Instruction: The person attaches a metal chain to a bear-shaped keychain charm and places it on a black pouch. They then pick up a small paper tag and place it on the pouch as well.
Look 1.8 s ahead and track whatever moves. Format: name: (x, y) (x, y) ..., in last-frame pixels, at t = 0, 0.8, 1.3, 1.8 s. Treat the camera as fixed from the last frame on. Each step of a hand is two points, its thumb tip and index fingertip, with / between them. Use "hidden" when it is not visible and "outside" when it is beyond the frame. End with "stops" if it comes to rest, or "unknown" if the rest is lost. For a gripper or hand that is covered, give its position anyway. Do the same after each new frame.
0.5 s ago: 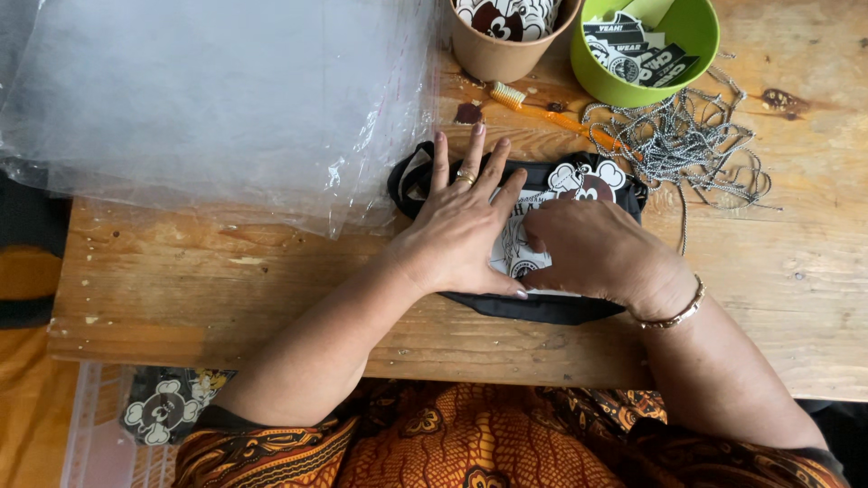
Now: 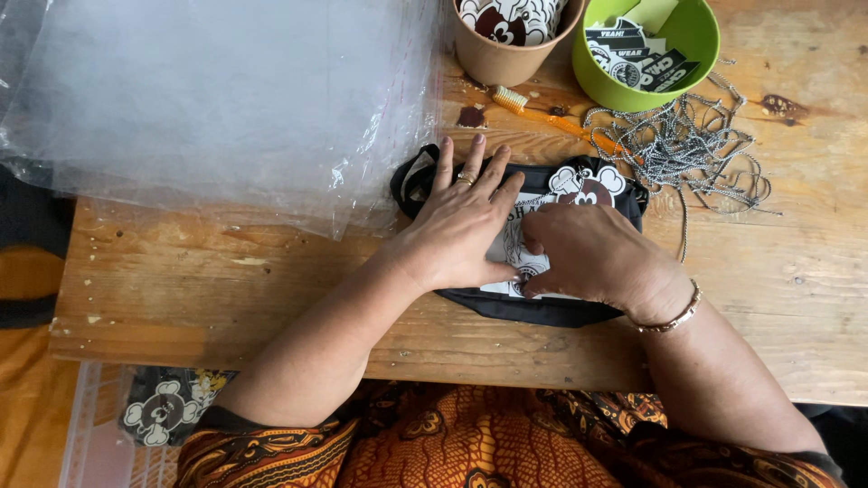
black pouch with white printed panel: (525, 245) (523, 244) (524, 256) (528, 272)
brown and white crossbones charm: (589, 192) (574, 208) (582, 231) (588, 247)
small paper tag with round logo: (525, 277) (526, 282) (520, 295) (522, 311)
left hand: (516, 279)/(517, 179) (518, 238)/(502, 157) (507, 212)/(485, 176) (511, 224)/(502, 192)
right hand: (527, 296)/(528, 245) (554, 202)/(563, 163) (548, 199)/(559, 178) (531, 202)/(531, 194)

